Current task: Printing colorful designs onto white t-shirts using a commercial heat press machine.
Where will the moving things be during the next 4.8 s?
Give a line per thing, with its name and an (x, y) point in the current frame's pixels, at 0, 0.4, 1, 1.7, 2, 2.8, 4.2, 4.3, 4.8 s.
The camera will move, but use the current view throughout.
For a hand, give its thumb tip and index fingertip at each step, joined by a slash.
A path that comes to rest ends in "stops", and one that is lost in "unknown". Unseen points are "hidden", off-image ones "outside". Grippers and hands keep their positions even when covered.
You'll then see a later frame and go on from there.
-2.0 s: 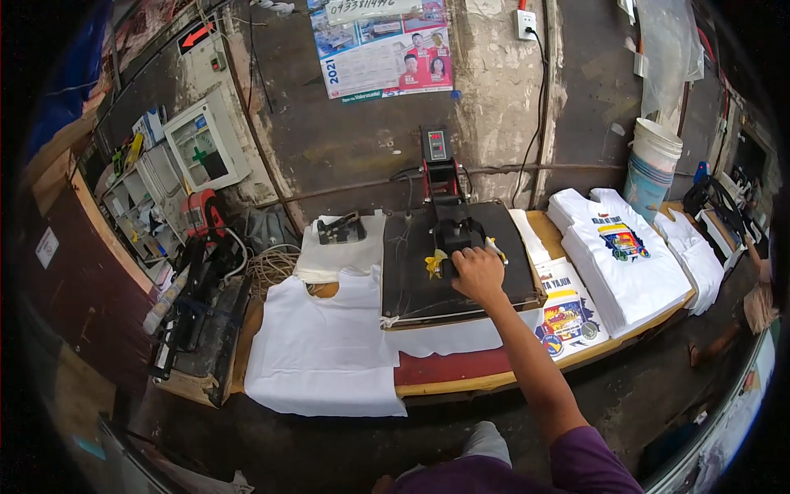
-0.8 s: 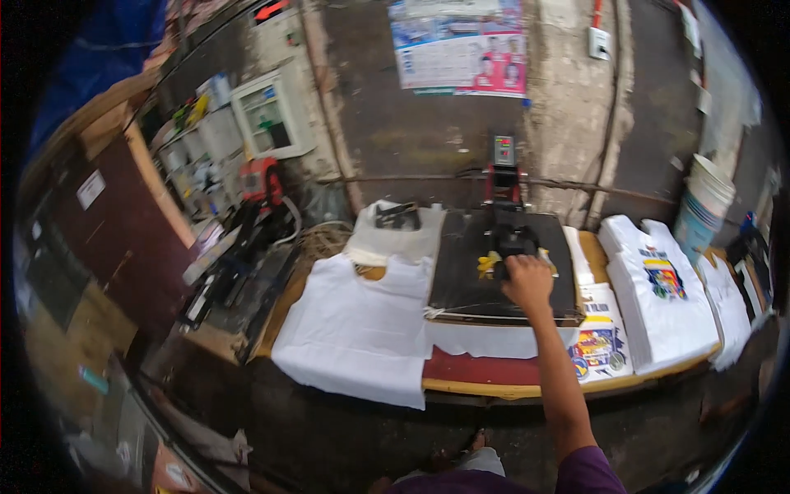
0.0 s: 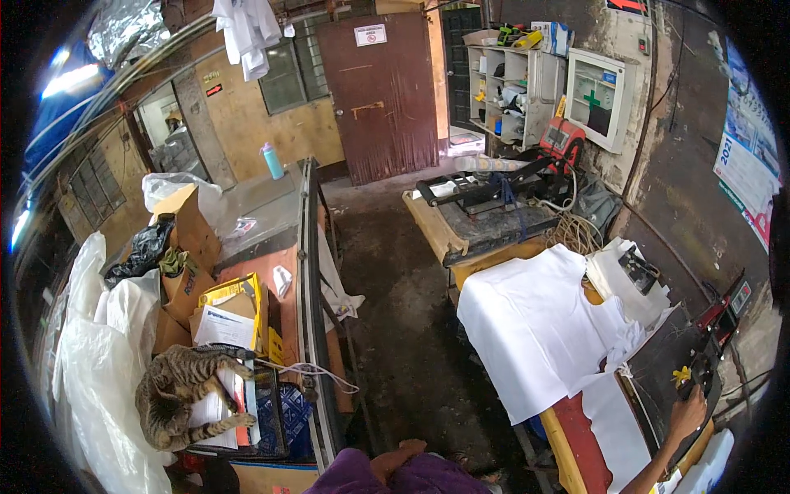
black heat press lid with lever handle: (676, 377) (681, 380) (672, 388) (676, 381) (678, 379) (689, 370) (712, 366) stops
printed transfer paper sheet: hidden hidden hidden hidden hidden (694, 401) hidden hidden (697, 437)
left hand: (427, 453)/(427, 451) (440, 465)/(440, 463) (442, 447)/(441, 446) (685, 420)/(696, 400) (682, 428)/(683, 412) (654, 401)/(653, 407) outside outside outside
right hand: (682, 409)/(699, 388) (686, 405)/(692, 398) (670, 404)/(681, 400) (661, 403)/(666, 400) (650, 404)/(658, 396) unknown

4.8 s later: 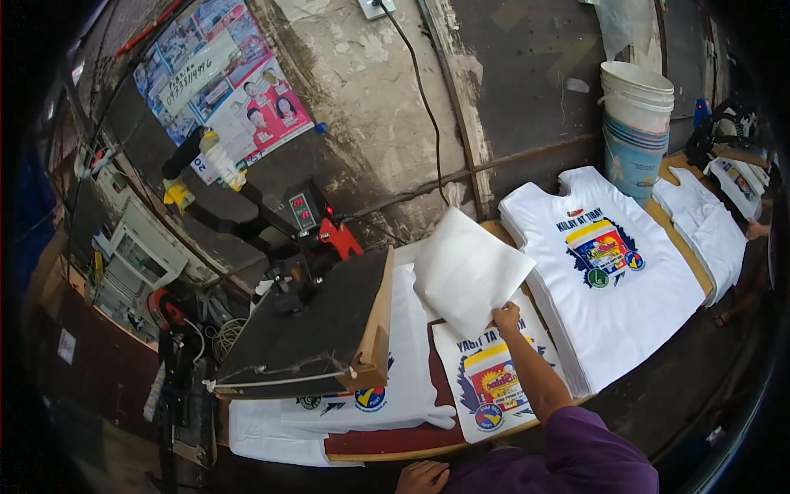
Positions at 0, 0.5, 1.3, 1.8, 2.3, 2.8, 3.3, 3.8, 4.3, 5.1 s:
white shirt with colorful print: (389, 389) (389, 389) (385, 398) (381, 400) (585, 488) (664, 367) (628, 242) (634, 238) (611, 273) (623, 284)
printed transfer paper sheet: (469, 272) (449, 268) stops
left hand: (449, 472)/(447, 468) (436, 467)/(434, 462) (300, 416)/(315, 410) (269, 461)/(258, 435) (358, 471)/(367, 442) (434, 394)/(413, 375) (511, 172)/(481, 155) (568, 287)/(545, 261) (570, 355)/(563, 336) (568, 392)/(563, 358)
right hand: (497, 311)/(498, 310) (448, 310)/(451, 309) (471, 413)/(468, 412) (538, 398)/(526, 374) unknown

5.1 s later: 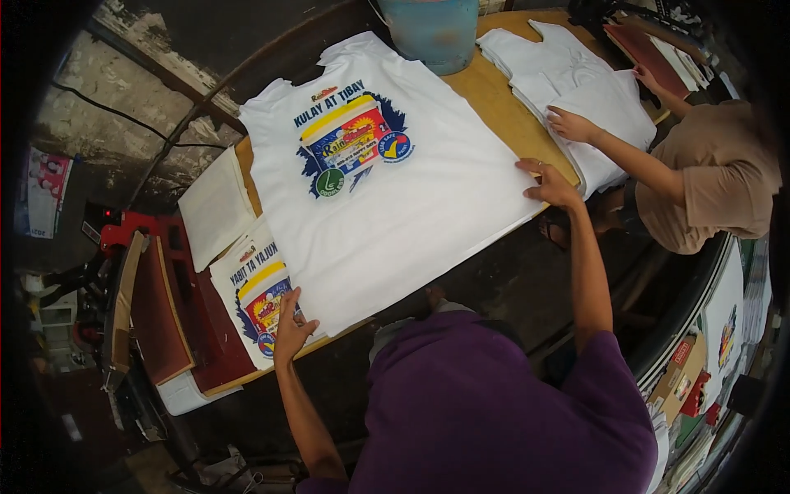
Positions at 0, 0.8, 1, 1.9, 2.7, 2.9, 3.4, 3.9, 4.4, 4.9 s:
white shirt with colorful print: (377, 185) (373, 185) (374, 174) (366, 160) (358, 159) (355, 160) (349, 158) (351, 159) (365, 177) (352, 157)
left hand: (314, 325)/(300, 289) (315, 319)/(298, 291) (347, 283)/(330, 258) (360, 293)/(342, 273) (360, 298)/(342, 279) (366, 299)/(346, 276) (370, 307)/(350, 282) (371, 308)/(351, 281) unknown
right hand: (527, 195)/(517, 167) (508, 193)/(506, 169) (410, 249)/(403, 221) (420, 78)/(419, 69) (392, 73)/(392, 66) (354, 81)/(351, 71) (353, 46)/(352, 45) (342, 52)/(340, 51) (345, 52)/(344, 51) (282, 114)/(272, 107)

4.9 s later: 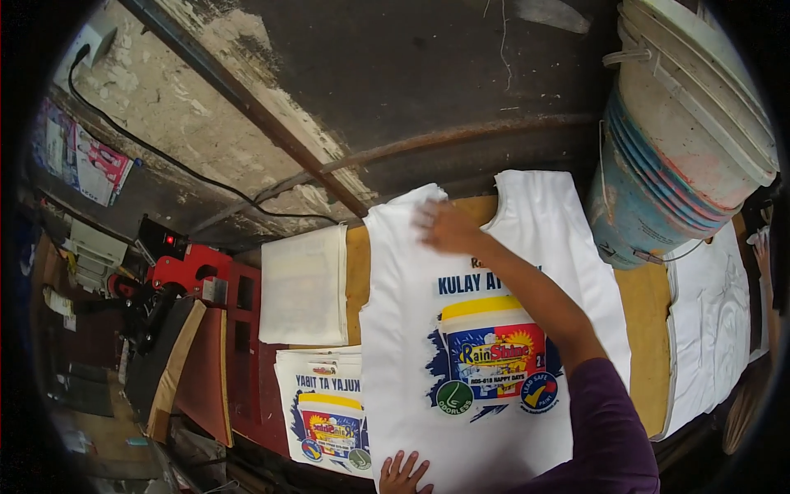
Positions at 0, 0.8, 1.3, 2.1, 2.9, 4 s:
right hand: (425, 236)/(414, 218) (559, 203)/(556, 195) (569, 198)/(572, 194) (570, 194)/(573, 192) (572, 193)/(574, 189) (381, 292)/(378, 253)

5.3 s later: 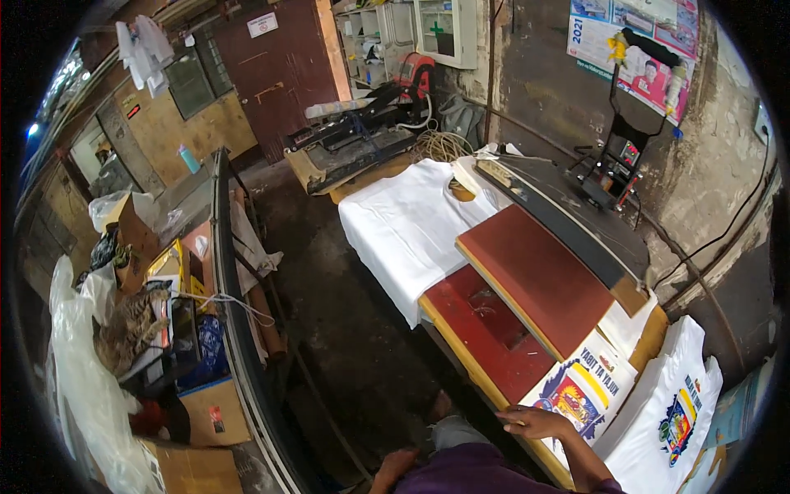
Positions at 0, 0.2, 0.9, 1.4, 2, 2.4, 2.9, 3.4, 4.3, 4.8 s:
plain white shirt: (407, 228) (407, 228) (407, 228) (421, 235) (393, 209) (375, 212) (341, 259) (334, 259) (297, 211) (311, 220)
left hand: (414, 459)/(418, 454) (381, 425)/(383, 423) (352, 300)/(357, 295) (342, 251)/(348, 248) (389, 245)/(397, 254) (369, 251)/(374, 258) (250, 266)/(256, 262) (239, 273)/(246, 270) (287, 211)/(288, 200) (312, 212)/(313, 209)
right hand: (504, 430)/(497, 412) (457, 364)/(459, 339) (428, 235)/(431, 231) (470, 226)/(473, 226) (386, 251)/(395, 250) (382, 257)/(381, 259) (490, 239)/(480, 233) (377, 216)/(374, 221) (303, 209)/(307, 208) (331, 207)/(333, 207)

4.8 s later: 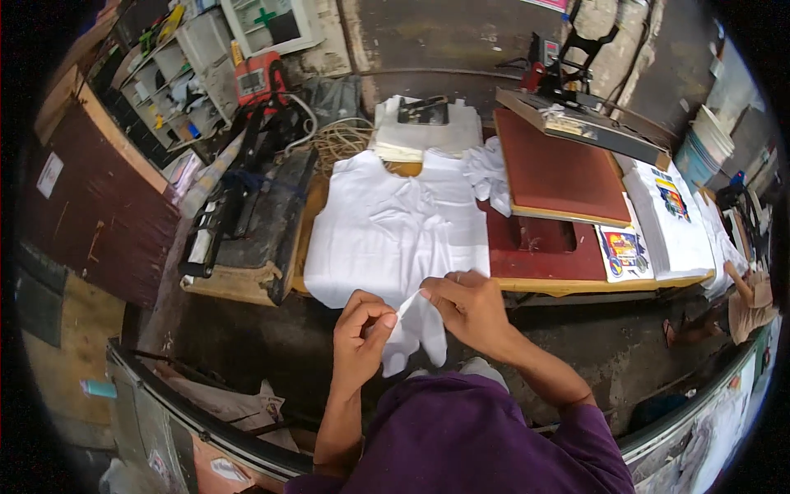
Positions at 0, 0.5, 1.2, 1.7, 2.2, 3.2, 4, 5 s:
plain white shirt: (413, 331) (529, 353) (604, 278) (563, 236) (572, 237) (566, 239) (614, 287) (566, 213)
left hand: (399, 322)/(395, 317) (526, 319)/(525, 305) (502, 285)/(506, 275) (473, 206)/(478, 211) (482, 265)/(472, 251) (475, 256)/(475, 239) (509, 269)/(506, 252) (473, 123)/(456, 107)
right hand: (431, 291)/(431, 289) (533, 317)/(530, 314) (660, 288)/(661, 277) (623, 220)/(617, 215) (634, 264)/(630, 254) (633, 253)/(631, 244) (681, 281)/(678, 268) (648, 156)/(640, 150)

